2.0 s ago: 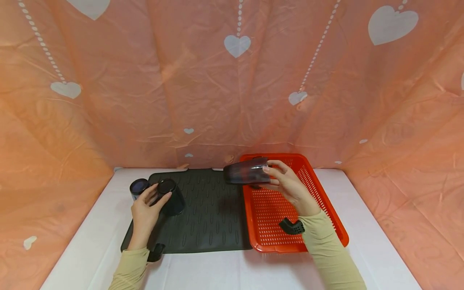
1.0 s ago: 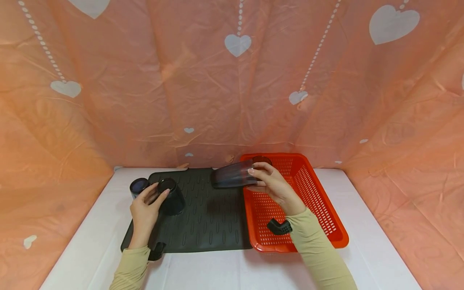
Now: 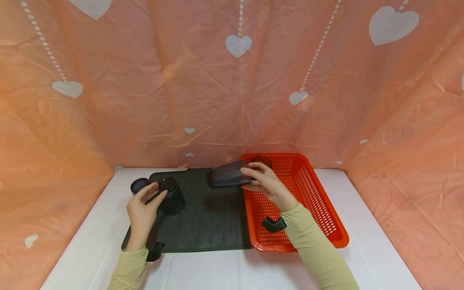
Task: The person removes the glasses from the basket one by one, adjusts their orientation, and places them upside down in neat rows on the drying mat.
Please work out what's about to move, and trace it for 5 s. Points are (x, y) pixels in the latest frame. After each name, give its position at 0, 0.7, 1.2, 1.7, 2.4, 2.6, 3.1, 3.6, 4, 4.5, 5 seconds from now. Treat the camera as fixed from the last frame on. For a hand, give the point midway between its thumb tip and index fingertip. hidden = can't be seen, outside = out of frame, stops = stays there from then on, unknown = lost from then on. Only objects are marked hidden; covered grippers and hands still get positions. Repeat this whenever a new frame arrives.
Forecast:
dark translucent drinking glass: (229, 175) (227, 177) (227, 176) (227, 176) (224, 176) (222, 176) (221, 177) (220, 178) stops
left hand: (158, 187) (156, 184) (163, 178) (177, 177) (193, 179) (196, 180) (201, 182) (205, 181) (206, 182) (205, 183) (203, 184)
right hand: (243, 167) (240, 169) (241, 169) (240, 169) (237, 169) (236, 169) (233, 169) stops

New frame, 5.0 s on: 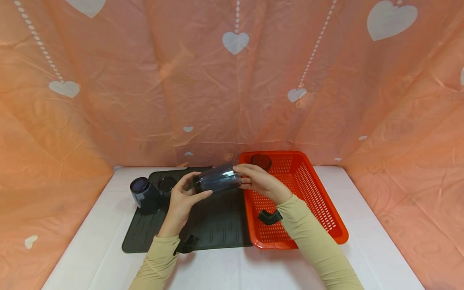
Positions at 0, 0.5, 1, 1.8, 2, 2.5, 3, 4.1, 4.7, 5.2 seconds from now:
dark translucent drinking glass: (217, 179) (214, 180) (205, 181) (202, 186) (201, 187) (200, 188) (198, 189) (196, 194) stops
left hand: (202, 183) (199, 183) (192, 182) (186, 187) (185, 188) (185, 188) (184, 187) (188, 188) stops
right hand: (231, 170) (238, 165) (249, 163) (257, 162) (260, 162) (264, 162) stops

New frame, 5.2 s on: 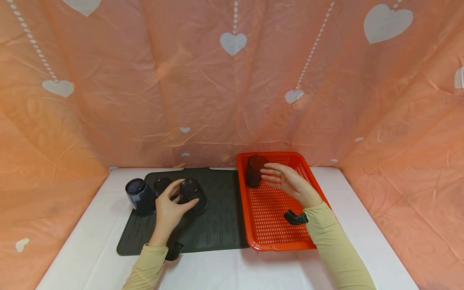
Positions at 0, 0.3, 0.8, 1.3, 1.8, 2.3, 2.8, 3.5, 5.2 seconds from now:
right hand: (264, 165) (264, 165) (264, 165) (267, 163) (270, 162) (274, 159) (275, 157) (275, 157) (271, 151)

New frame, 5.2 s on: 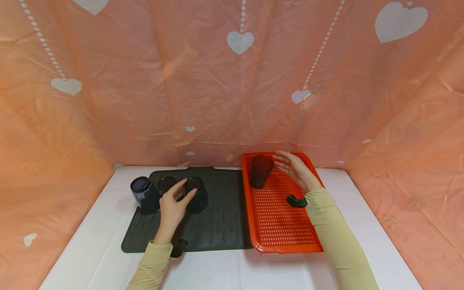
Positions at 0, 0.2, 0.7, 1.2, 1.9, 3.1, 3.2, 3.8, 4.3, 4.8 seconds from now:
right hand: (276, 152) (275, 151) (272, 152) (268, 154) (262, 160) (260, 164) (260, 164) (261, 165) (263, 165) (267, 165)

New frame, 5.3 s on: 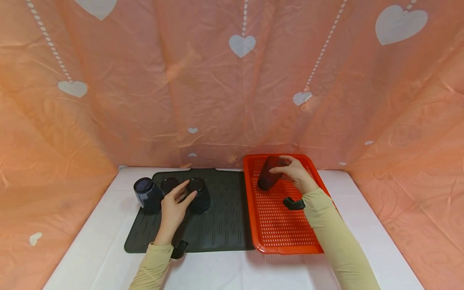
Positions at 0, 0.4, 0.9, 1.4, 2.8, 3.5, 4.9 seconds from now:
dark translucent drinking glass: (271, 172) (275, 167) (277, 159) (276, 155) (256, 173) (252, 176) (245, 170)
right hand: (272, 163) (278, 157) (283, 149) (284, 147) (269, 166) (263, 171) (258, 162)

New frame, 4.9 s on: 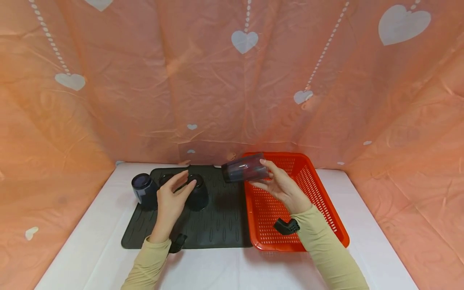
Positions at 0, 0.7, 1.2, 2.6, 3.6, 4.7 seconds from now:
dark translucent drinking glass: (244, 168) (240, 169) (236, 170) (234, 176) (216, 173) (217, 180)
left hand: (189, 176) (206, 177) (212, 175) (218, 181) (199, 178) (208, 180)
right hand: (257, 160) (253, 160) (249, 161) (248, 167) (276, 164) (283, 169)

